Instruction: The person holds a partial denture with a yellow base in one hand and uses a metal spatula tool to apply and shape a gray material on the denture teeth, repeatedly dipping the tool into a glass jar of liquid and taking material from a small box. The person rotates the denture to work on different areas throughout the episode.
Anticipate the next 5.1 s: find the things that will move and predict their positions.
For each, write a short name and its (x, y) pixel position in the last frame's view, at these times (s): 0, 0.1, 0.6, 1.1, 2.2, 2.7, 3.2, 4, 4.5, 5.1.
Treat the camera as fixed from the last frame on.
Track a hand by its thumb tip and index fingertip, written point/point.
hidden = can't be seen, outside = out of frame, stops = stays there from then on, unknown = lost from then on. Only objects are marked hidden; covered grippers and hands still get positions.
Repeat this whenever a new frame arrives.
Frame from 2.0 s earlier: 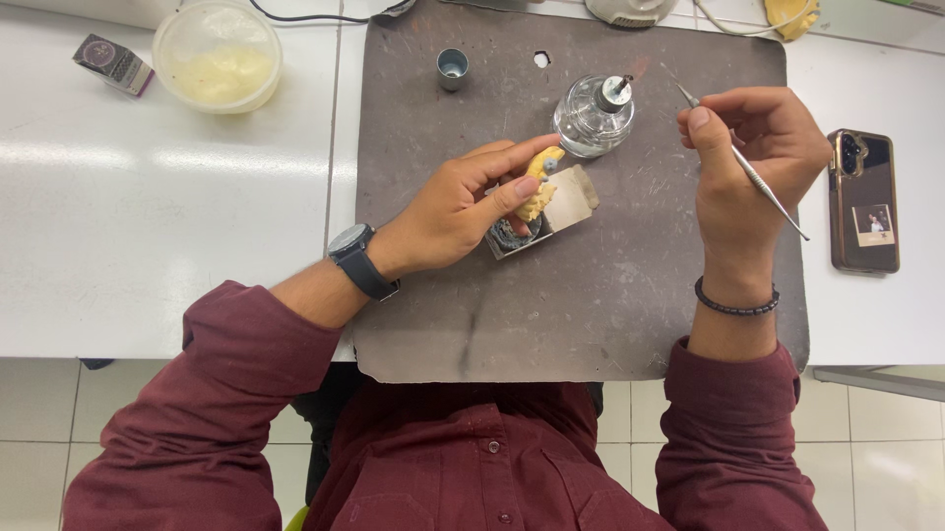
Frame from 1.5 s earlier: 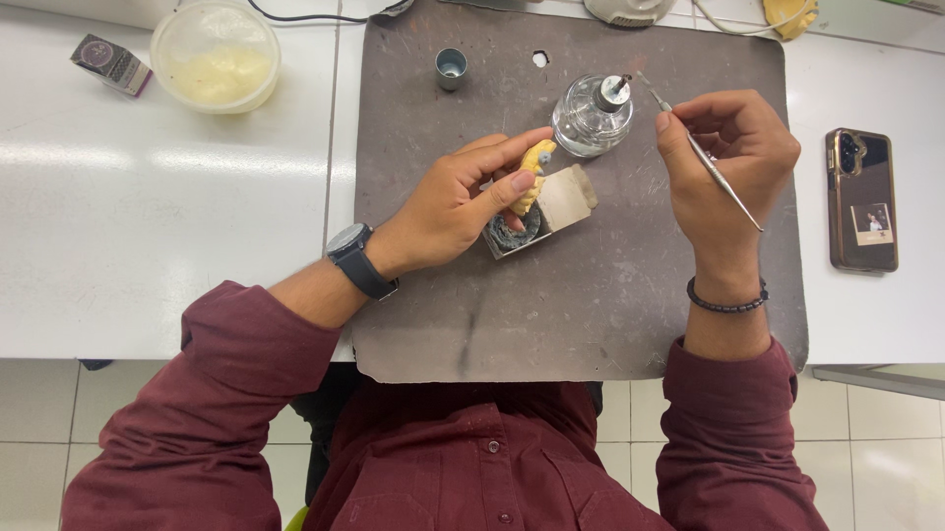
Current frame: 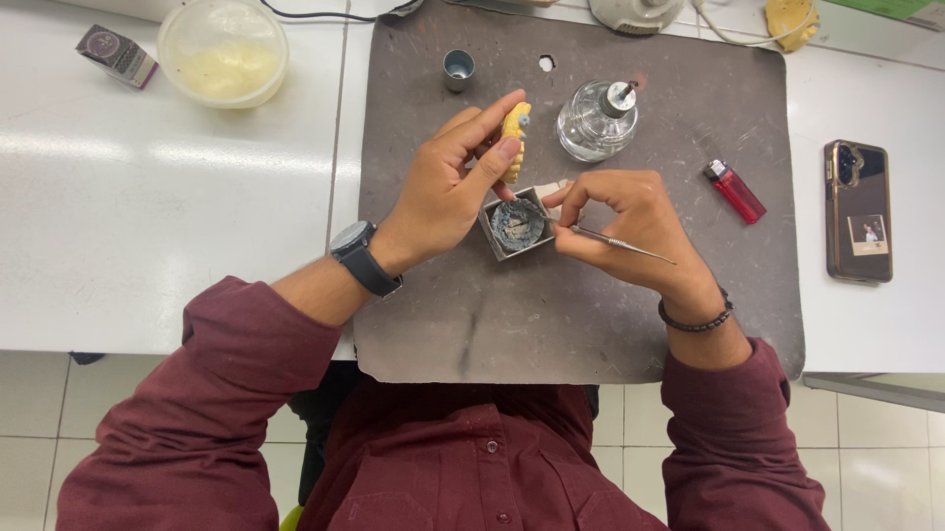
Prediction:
yellow dental model: (514, 137) (514, 137) (533, 161) (547, 181) (546, 185) (546, 186) (544, 198) (544, 198) (536, 175) (534, 172)
metal wax spatula: (605, 239) (605, 240) (703, 179) (692, 210) (691, 213) (693, 211) (689, 210) (689, 205) (720, 157) (710, 160)
left hand: (514, 149)/(525, 91) (515, 149)/(526, 91) (524, 172)/(548, 121) (534, 201)/(568, 150) (536, 205)/(567, 158) (535, 205)/(565, 159) (532, 199)/(563, 159) (534, 201)/(565, 159) (526, 179)/(551, 135) (516, 166)/(543, 126)
right hand: (557, 227)/(572, 227) (555, 227)/(571, 225) (661, 154)/(664, 148) (624, 183)/(648, 187) (615, 188)/(641, 194) (618, 186)/(646, 194) (619, 184)/(643, 188) (630, 174)/(654, 187) (690, 122)/(702, 118) (681, 113)/(695, 118)

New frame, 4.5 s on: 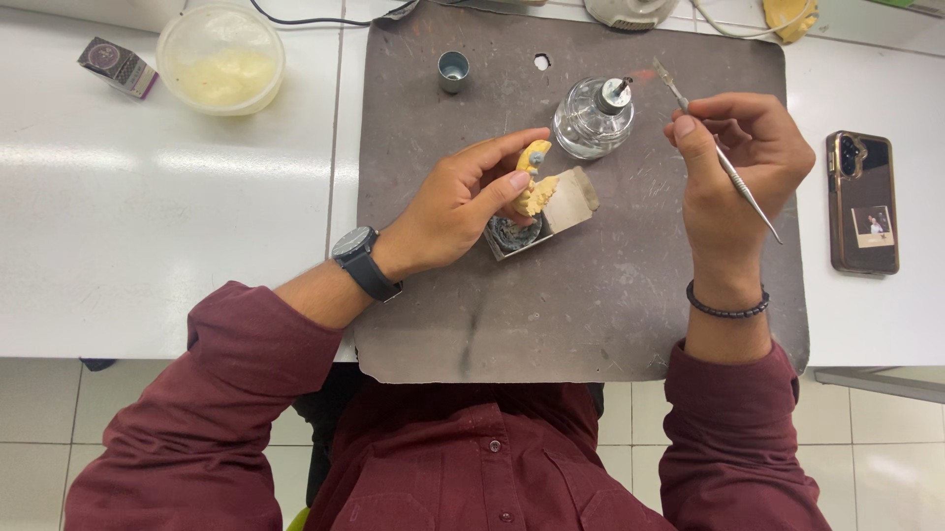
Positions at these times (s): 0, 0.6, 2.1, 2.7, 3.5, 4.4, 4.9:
yellow dental model: (533, 174) (531, 171) (512, 142) (515, 144) (518, 146) (491, 115) (493, 118)
metal wax spatula: (718, 152) (708, 155) (704, 151) (675, 144) (677, 143) (614, 232) (606, 232)
left hand: (523, 178)/(547, 134) (513, 166)/(539, 125) (524, 177)/(509, 101) (530, 182)/(516, 106) (529, 186)/(521, 109) (506, 150)/(479, 76) (511, 153)/(484, 77)
right hand: (686, 117)/(699, 113) (677, 108)/(692, 113) (687, 110)/(690, 112) (658, 124)/(661, 126) (662, 121)/(663, 118) (554, 222)/(573, 223) (555, 218)/(570, 220)

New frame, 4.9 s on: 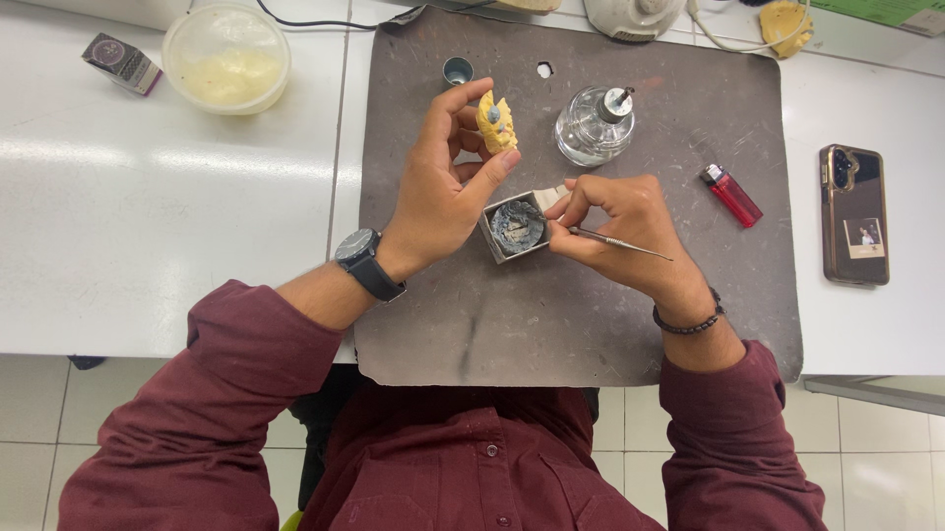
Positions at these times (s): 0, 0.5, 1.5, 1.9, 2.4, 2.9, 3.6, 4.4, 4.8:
yellow dental model: (496, 124) (523, 183) (526, 218) (525, 218) (526, 219) (523, 209) (526, 166) (508, 224) (506, 230)
metal wax spatula: (605, 239) (693, 203) (673, 219) (673, 219) (673, 218) (717, 189) (594, 235) (691, 173) (690, 167)
left hand: (513, 159)/(488, 83) (524, 205)/(543, 135) (522, 240)/(561, 194) (523, 241)/(562, 194) (526, 245)/(559, 192) (516, 222)/(540, 166) (530, 195)/(533, 135) (487, 228)/(543, 201) (484, 231)/(542, 208)
right hand: (555, 224)/(570, 226) (640, 184)/(651, 176) (606, 197)/(632, 206) (602, 198)/(629, 206) (608, 194)/(629, 203) (697, 155)/(683, 145) (531, 214)/(562, 198) (668, 124)/(684, 135) (669, 125)/(684, 134)

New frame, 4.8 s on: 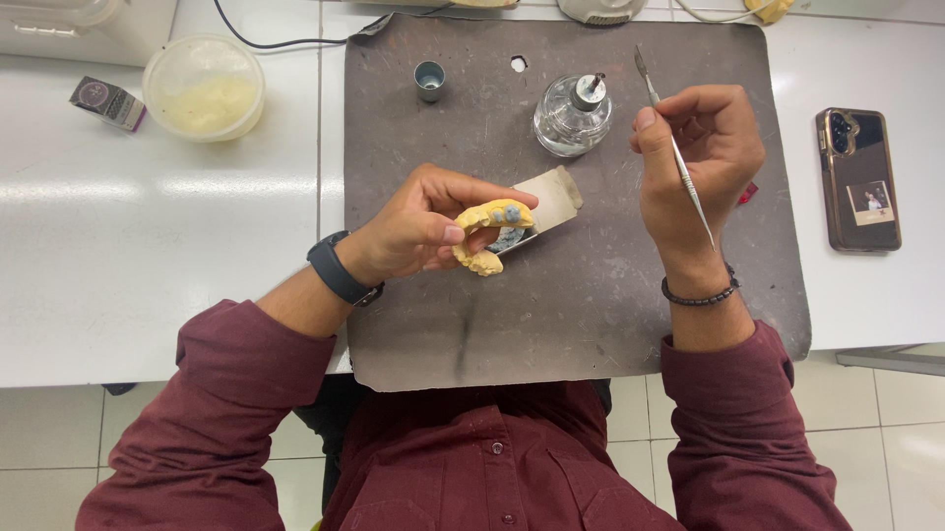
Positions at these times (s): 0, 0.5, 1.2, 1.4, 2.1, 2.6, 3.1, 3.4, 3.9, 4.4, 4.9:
yellow dental model: (489, 229) (481, 152) (490, 172) (489, 170) (489, 169) (470, 145) (477, 149) (504, 178) (518, 195) stops
metal wax spatula: (675, 148) (662, 148) (651, 144) (651, 145) (652, 148) (602, 235) (595, 236) (681, 184) (660, 208) stops
left hand: (465, 232)/(525, 203) (491, 175)/(493, 114) (489, 195)/(512, 136) (487, 196)/(513, 135) (486, 193)/(510, 132) (469, 167)/(484, 107) (477, 174)/(492, 109) (509, 219)/(510, 135) (520, 227)/(523, 161) stops
right hand: (649, 107)/(665, 115) (628, 110)/(652, 119) (621, 114)/(638, 110) (616, 113)/(639, 112) (615, 112)/(635, 110) (539, 232)/(551, 224) (540, 231)/(553, 222) (624, 166)/(619, 157) (582, 182)/(608, 190) (575, 184)/(598, 192) (576, 185)/(599, 193)

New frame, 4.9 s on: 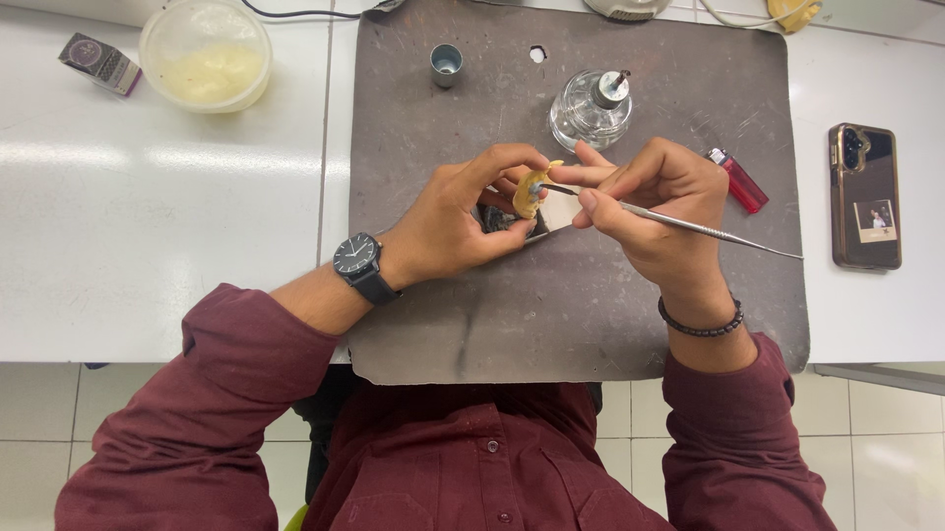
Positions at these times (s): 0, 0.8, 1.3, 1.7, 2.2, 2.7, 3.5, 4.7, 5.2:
yellow dental model: (530, 192) (531, 192) (512, 153) (507, 145) (507, 148) (513, 154) (486, 122) (507, 146) (490, 128)
metal wax spatula: (670, 220) (671, 219) (701, 155) (686, 148) (681, 146) (672, 147) (614, 226) (695, 170) (682, 137)
left hand: (528, 227)/(544, 161) (527, 227)/(543, 160) (528, 194)/(505, 109) (525, 185)/(504, 99) (523, 186)/(506, 99) (519, 192)/(514, 108) (508, 156)/(472, 81) (524, 183)/(498, 117) (510, 160)/(472, 97)
right hand: (591, 184)/(614, 195) (592, 184)/(616, 196) (665, 117)/(668, 109) (651, 110)/(667, 109) (647, 107)/(662, 106) (642, 113)/(655, 112) (553, 218)/(576, 220) (628, 138)/(646, 134) (652, 111)/(660, 108)

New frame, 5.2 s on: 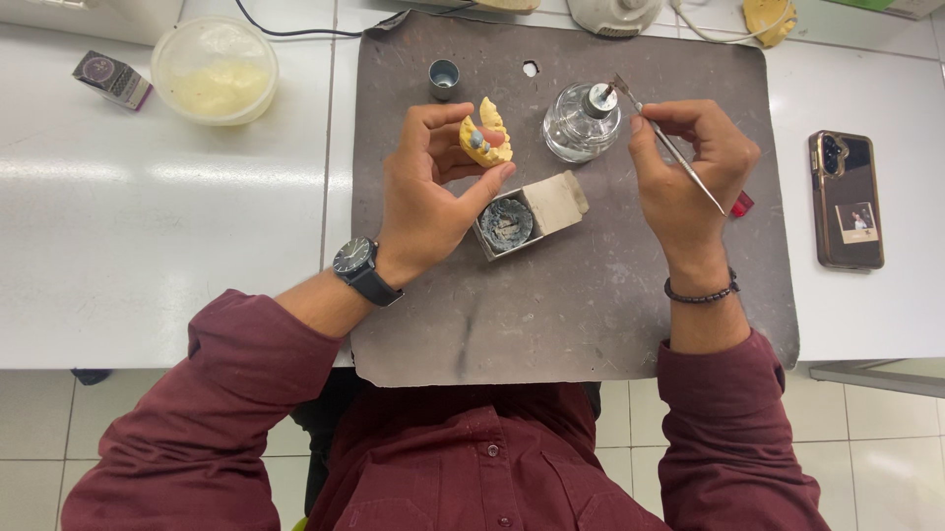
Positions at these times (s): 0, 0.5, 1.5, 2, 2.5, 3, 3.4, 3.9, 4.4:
yellow dental model: (486, 137) (482, 133) (518, 172) (517, 169) (518, 171) (517, 170) (518, 170) (513, 167) (505, 147)
metal wax spatula: (669, 145) (606, 246) (636, 212) (625, 215) (624, 217) (624, 218) (622, 217) (720, 152) (721, 136)
left hand: (506, 168)/(469, 108) (502, 164)/(465, 103) (530, 207)/(513, 152) (527, 205)/(509, 150) (526, 206)/(512, 153) (528, 206)/(511, 153) (527, 206)/(509, 155) (529, 202)/(505, 147) (518, 181)/(501, 118)
right hand: (640, 120)/(647, 117) (547, 236)/(564, 236) (575, 193)/(600, 194) (566, 192)/(591, 195) (563, 195)/(588, 195) (561, 195)/(586, 197) (561, 195)/(587, 197) (703, 105)/(712, 118) (715, 104)/(701, 93)

